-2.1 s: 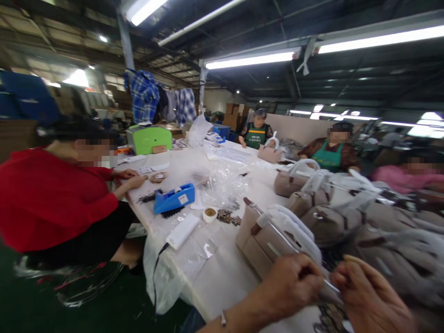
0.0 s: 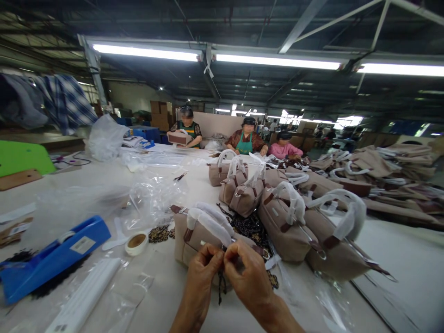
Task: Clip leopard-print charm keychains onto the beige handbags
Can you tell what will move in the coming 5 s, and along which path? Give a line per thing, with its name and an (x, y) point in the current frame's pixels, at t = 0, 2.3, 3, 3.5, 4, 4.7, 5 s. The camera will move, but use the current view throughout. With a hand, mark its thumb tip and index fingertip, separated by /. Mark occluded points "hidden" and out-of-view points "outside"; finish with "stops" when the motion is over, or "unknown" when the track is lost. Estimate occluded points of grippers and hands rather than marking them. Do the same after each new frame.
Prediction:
beige handbag with wrapped handles: (221, 172) (230, 179) (222, 176) (219, 254) (220, 246) (226, 242) (226, 242)
leopard-print flower charm keychain: (223, 273) (189, 172) stops
right hand: (230, 257)/(228, 265) (238, 176)/(235, 174) (230, 169)/(227, 173) (235, 237)/(235, 244) (246, 244)/(227, 240) (268, 234)/(260, 229) (287, 272)/(287, 273)

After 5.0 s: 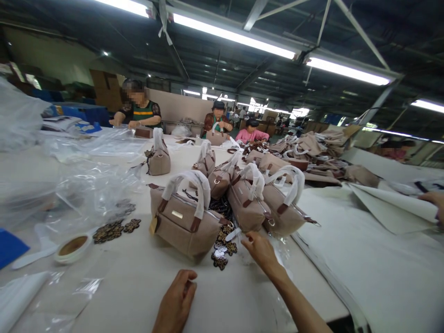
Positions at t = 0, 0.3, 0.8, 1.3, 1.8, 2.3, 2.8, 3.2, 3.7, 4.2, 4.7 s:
leopard-print flower charm keychain: (221, 253) (221, 253) (221, 253) (221, 253) (221, 253) (221, 253) (223, 256) (225, 259) (211, 271) (215, 276) (212, 279)
left hand: (195, 283)/(197, 280) (215, 289)/(218, 291) (240, 264)/(240, 267) (242, 237)/(244, 225) (240, 277)/(243, 284) (240, 304)/(246, 307) (229, 244)/(232, 225) (226, 232)/(232, 231) (217, 288)/(225, 288) (210, 282)/(210, 280) outside
right hand: (242, 239)/(243, 240) (238, 240)/(241, 246) (239, 243)/(243, 251) (241, 250)/(240, 252) (251, 249)/(249, 243) (237, 276)/(232, 279) (253, 260)/(250, 258) (256, 269)/(252, 268) (255, 262)/(252, 262) (232, 268)/(232, 266) (219, 256)/(217, 259)

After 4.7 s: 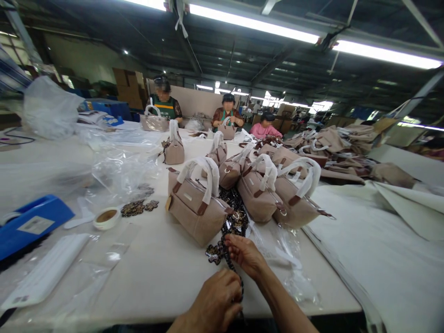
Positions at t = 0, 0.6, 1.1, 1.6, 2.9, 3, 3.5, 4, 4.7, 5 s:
leopard-print flower charm keychain: (221, 254) (228, 261) (229, 256) (222, 257) (218, 253) (218, 253) (217, 256) (214, 254) (211, 251) (209, 249)
left hand: (236, 309)/(237, 303) (218, 261)/(226, 253) (227, 245)/(222, 250) (220, 238)/(214, 244) (208, 246)/(216, 231) (208, 246)/(216, 232) (212, 248)/(218, 247) (210, 238)/(208, 243) (203, 206)/(205, 195) (211, 200)/(207, 200)
right hand: (229, 235)/(227, 239) (247, 251)/(241, 246) (227, 256)/(223, 252) (226, 249)/(220, 246) (224, 237)/(229, 246) (226, 237)/(229, 245) (223, 239)/(224, 245) (226, 232)/(225, 240) (213, 226)/(214, 237) (209, 221)/(211, 232)

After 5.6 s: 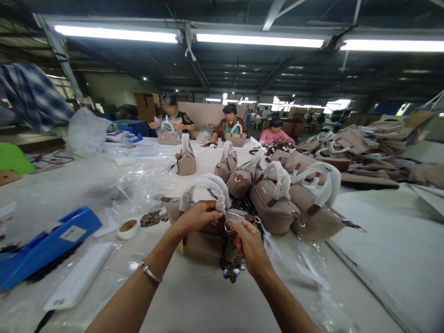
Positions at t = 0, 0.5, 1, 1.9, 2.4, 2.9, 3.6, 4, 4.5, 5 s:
beige handbag with wrapped handles: (207, 230) (207, 232) (206, 234) (205, 234) (206, 236) (205, 234) (205, 234) (205, 234) (205, 234) (203, 239)
left hand: (224, 215)/(224, 218) (225, 216)/(223, 219) (225, 219)/(223, 222) (223, 224)/(226, 223) (221, 219)/(222, 220) (223, 237)/(220, 228) (220, 240)/(220, 230) (224, 242)/(224, 236) (218, 236)/(220, 232) (225, 224)/(224, 229)
right hand: (232, 219)/(234, 232) (231, 216)/(232, 226) (229, 216)/(233, 225) (225, 222)/(231, 226) (226, 215)/(227, 221) (233, 230)/(235, 225) (238, 228)/(238, 227) (228, 227)/(227, 233) (229, 227)/(232, 234) (231, 229)/(232, 237)

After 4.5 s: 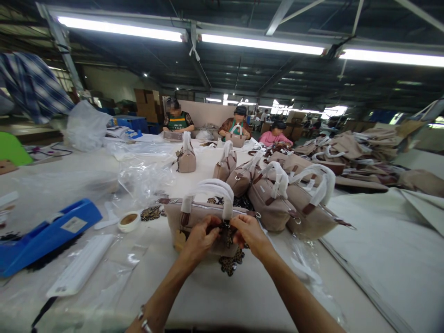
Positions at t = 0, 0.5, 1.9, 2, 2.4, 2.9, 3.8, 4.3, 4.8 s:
left hand: (219, 229)/(220, 226) (226, 218)/(225, 222) (226, 215)/(227, 216) (226, 215)/(227, 217) (225, 213)/(227, 214) (225, 213)/(227, 214) (222, 227)/(226, 220) (223, 223)/(228, 216) (223, 217)/(226, 202)
right hand: (230, 221)/(232, 227) (231, 223)/(232, 230) (228, 225)/(228, 219) (229, 225)/(229, 220) (226, 223)/(229, 217) (232, 225)/(230, 221) (230, 221)/(229, 221) (229, 219)/(232, 220) (232, 213)/(230, 214)

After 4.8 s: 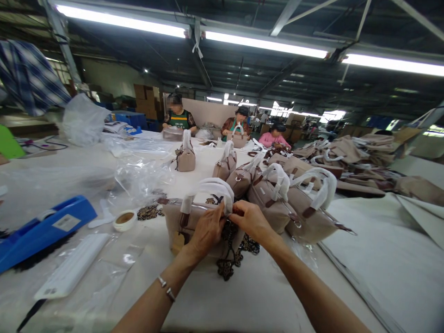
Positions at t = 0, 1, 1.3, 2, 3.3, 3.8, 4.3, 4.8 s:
left hand: (223, 219)/(226, 203) (223, 222)/(225, 207) (224, 221)/(226, 218) (226, 223)/(228, 221) (223, 223)/(228, 219) (224, 223)/(228, 220) (226, 222)/(226, 226) (225, 227)/(228, 233)
right hand: (233, 215)/(231, 216) (233, 223)/(229, 221) (232, 222)/(227, 223) (231, 226)/(231, 222) (231, 224)/(230, 223) (229, 226)/(230, 225) (235, 220)/(228, 217) (230, 224)/(223, 224)

